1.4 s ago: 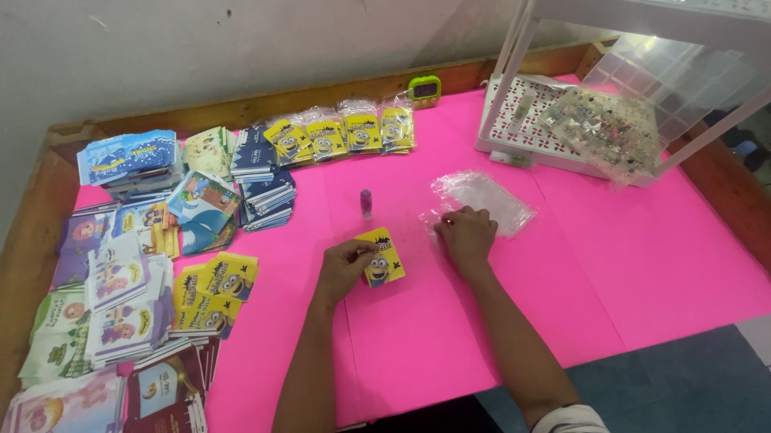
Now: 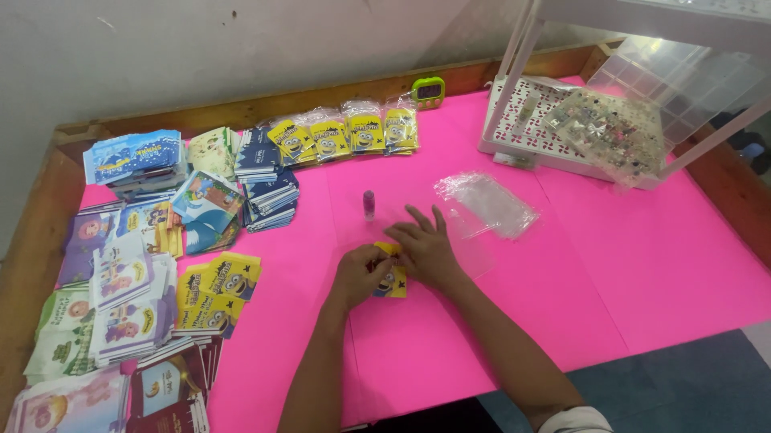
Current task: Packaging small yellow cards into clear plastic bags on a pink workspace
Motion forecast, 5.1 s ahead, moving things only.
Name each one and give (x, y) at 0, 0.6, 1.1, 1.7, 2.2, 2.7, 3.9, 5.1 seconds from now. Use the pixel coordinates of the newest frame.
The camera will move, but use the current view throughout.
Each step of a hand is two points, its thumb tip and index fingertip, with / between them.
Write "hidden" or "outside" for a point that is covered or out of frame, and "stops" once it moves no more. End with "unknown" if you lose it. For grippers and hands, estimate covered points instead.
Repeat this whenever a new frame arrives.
yellow Minion card: (389, 271) (380, 257) (363, 241) (371, 245) (378, 255) (381, 266) (362, 239) (370, 244)
clear plastic bag: (436, 255) (423, 261) (407, 270) (405, 249) (419, 230) (427, 254) (415, 278) (401, 282)
left hand: (390, 261)/(390, 264) (376, 249)/(380, 253) (354, 239)/(360, 233) (366, 242)/(370, 236) (376, 248)/(378, 250) (386, 260)/(383, 262) (359, 246)/(344, 215) (367, 250)/(353, 217)
right hand: (401, 244)/(385, 231) (409, 238)/(406, 234) (401, 244)/(401, 245) (413, 224)/(415, 221) (426, 213)/(431, 212) (393, 254)/(389, 231) (405, 253)/(402, 242) (395, 252)/(393, 238)

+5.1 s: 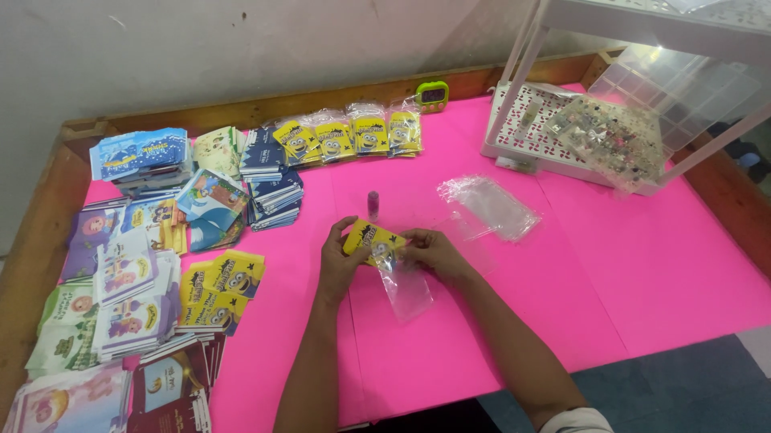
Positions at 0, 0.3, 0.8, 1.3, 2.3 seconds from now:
yellow Minion card: (373, 244) (373, 253) (370, 251) (376, 260) (368, 248)
left hand: (370, 250)/(356, 218) (372, 251)/(362, 225) (368, 247)/(358, 222) (375, 256)/(371, 227) (365, 244)/(353, 225)
right hand: (397, 253)/(396, 239) (393, 264)/(393, 257) (394, 266)/(391, 246) (398, 255)/(396, 240) (395, 256)/(398, 249)

